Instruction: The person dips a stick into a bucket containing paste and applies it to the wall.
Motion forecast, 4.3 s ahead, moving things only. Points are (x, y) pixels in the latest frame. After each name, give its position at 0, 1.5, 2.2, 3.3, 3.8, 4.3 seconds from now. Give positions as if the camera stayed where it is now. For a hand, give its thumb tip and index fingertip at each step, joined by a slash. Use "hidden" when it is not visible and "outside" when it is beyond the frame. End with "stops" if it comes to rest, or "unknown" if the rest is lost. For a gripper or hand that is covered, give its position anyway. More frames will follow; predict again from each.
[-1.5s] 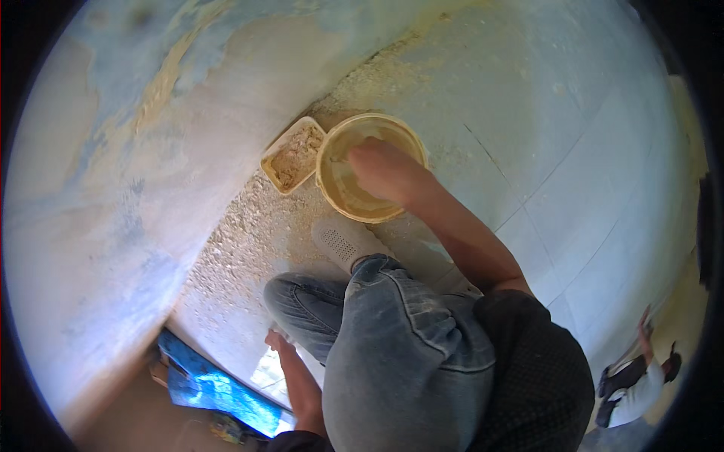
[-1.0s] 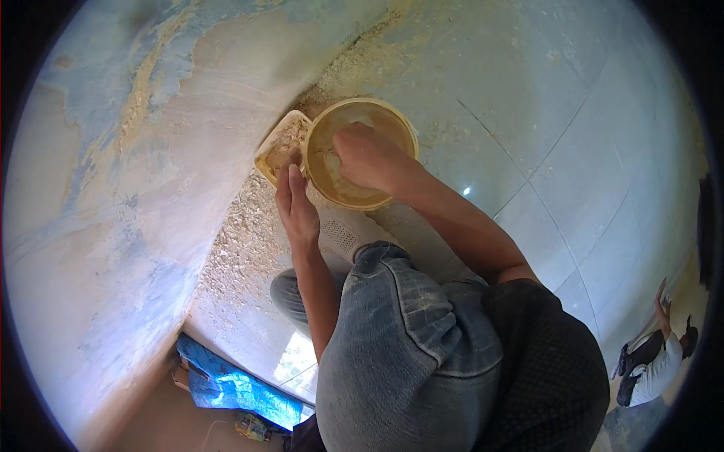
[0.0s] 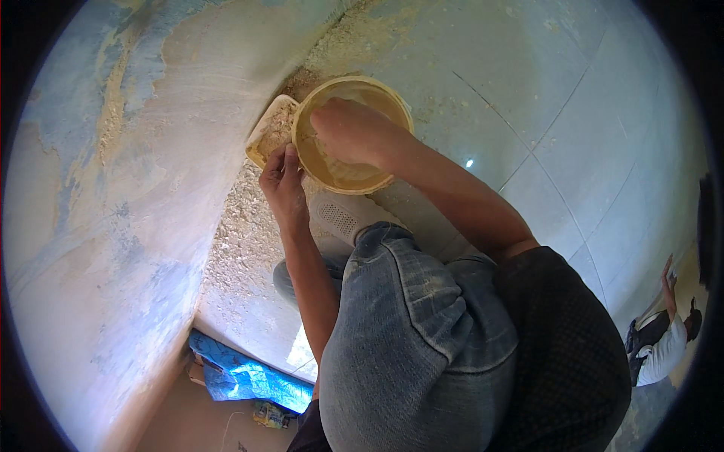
right hand: (327, 138)/(335, 132) (333, 138)/(337, 132) (329, 145)/(333, 137) (318, 155)/(324, 152) (341, 139)/(340, 134) (312, 141)/(320, 141)

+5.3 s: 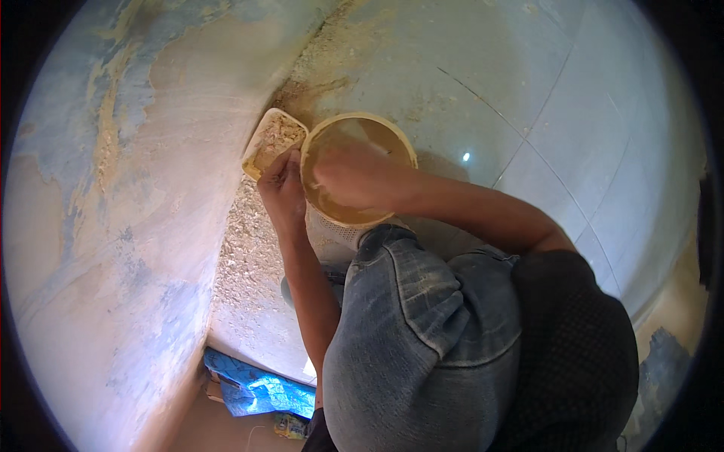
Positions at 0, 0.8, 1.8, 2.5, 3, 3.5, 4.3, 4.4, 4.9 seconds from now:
thin paste-coated brush stick: hidden (256, 131) (132, 131) (124, 134) (128, 138) (135, 144) (144, 152) (145, 147) (138, 144)
left hand: (290, 155)/(293, 147) (269, 301)/(275, 302) (320, 334)/(325, 344) stops
right hand: (331, 184)/(337, 181) (269, 124)/(271, 120) (135, 121)/(128, 119) (130, 133)/(132, 130) (129, 131)/(135, 125) (133, 136)/(141, 132) (147, 151)/(141, 146) (151, 144)/(140, 140) (143, 141)/(141, 137)

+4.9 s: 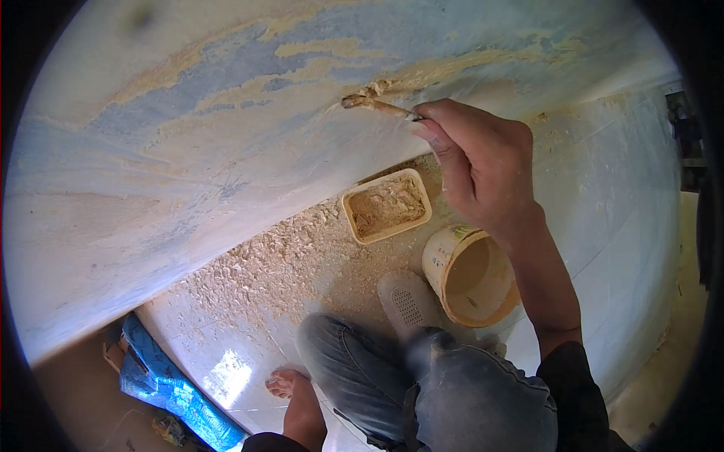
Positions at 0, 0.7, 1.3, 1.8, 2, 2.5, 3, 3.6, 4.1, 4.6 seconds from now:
thin paste-coated brush stick: (407, 114) (417, 144) (419, 126) (423, 117) (433, 124) (435, 122) (413, 131) (422, 143) (441, 136) (423, 124)
right hand: (424, 125)/(422, 114) (439, 152)/(434, 149) (441, 141)/(425, 130) (438, 130)/(433, 118) (447, 139)/(446, 127) (449, 141)/(443, 125) (434, 144)/(418, 139) (438, 153)/(424, 141) (455, 147)/(450, 132) (437, 136)/(431, 120)

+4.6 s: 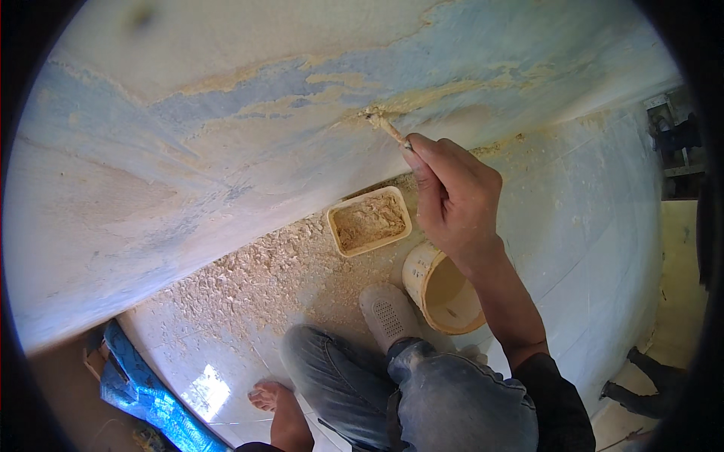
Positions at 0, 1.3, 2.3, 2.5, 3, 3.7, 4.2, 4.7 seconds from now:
thin paste-coated brush stick: (405, 142) (325, 191) (382, 154) (362, 169) (415, 150) (426, 118) (418, 128) (422, 149)
right hand: (417, 153)/(413, 140) (335, 199)/(327, 214) (384, 165)/(368, 179) (369, 179)/(358, 190) (433, 156)/(427, 149) (447, 129)/(444, 117) (432, 136)/(432, 133) (427, 156)/(413, 165)

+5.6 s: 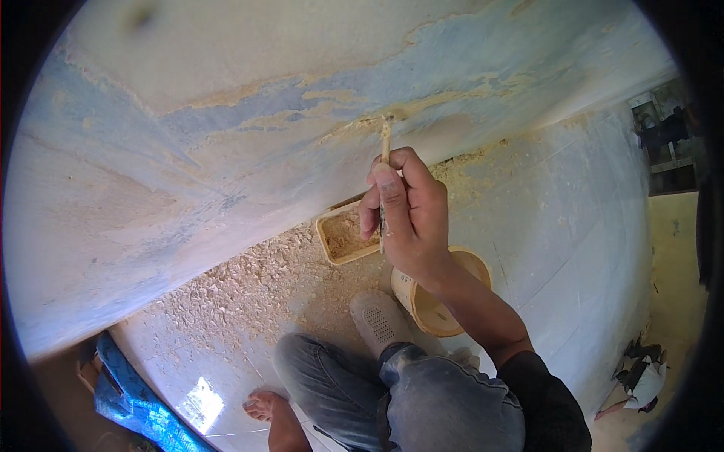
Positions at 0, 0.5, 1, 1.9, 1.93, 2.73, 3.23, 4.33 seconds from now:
thin paste-coated brush stick: (385, 169) (385, 167) (360, 157) (345, 168) (340, 169) (373, 156) (366, 166) (409, 160)
right hand: (385, 168)/(375, 185) (380, 168)/(375, 177) (350, 157)/(349, 164) (328, 163)/(344, 174) (326, 164)/(342, 175) (368, 166)/(348, 172) (352, 170)/(344, 183) (420, 170)/(421, 156)

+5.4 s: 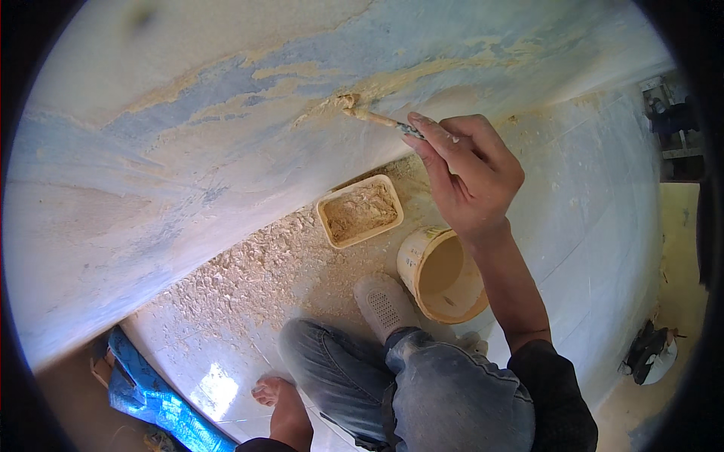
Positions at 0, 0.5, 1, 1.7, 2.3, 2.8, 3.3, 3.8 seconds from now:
thin paste-coated brush stick: (404, 128) (403, 123) (406, 142) (405, 137) (431, 120) (345, 173) (314, 173) (331, 164)
right hand: (412, 139)/(415, 117) (413, 136)/(415, 117) (421, 152)/(421, 147) (422, 150)/(420, 134) (442, 141)/(435, 130) (339, 182)/(326, 194) (315, 183)/(300, 199) (325, 186)/(327, 192)

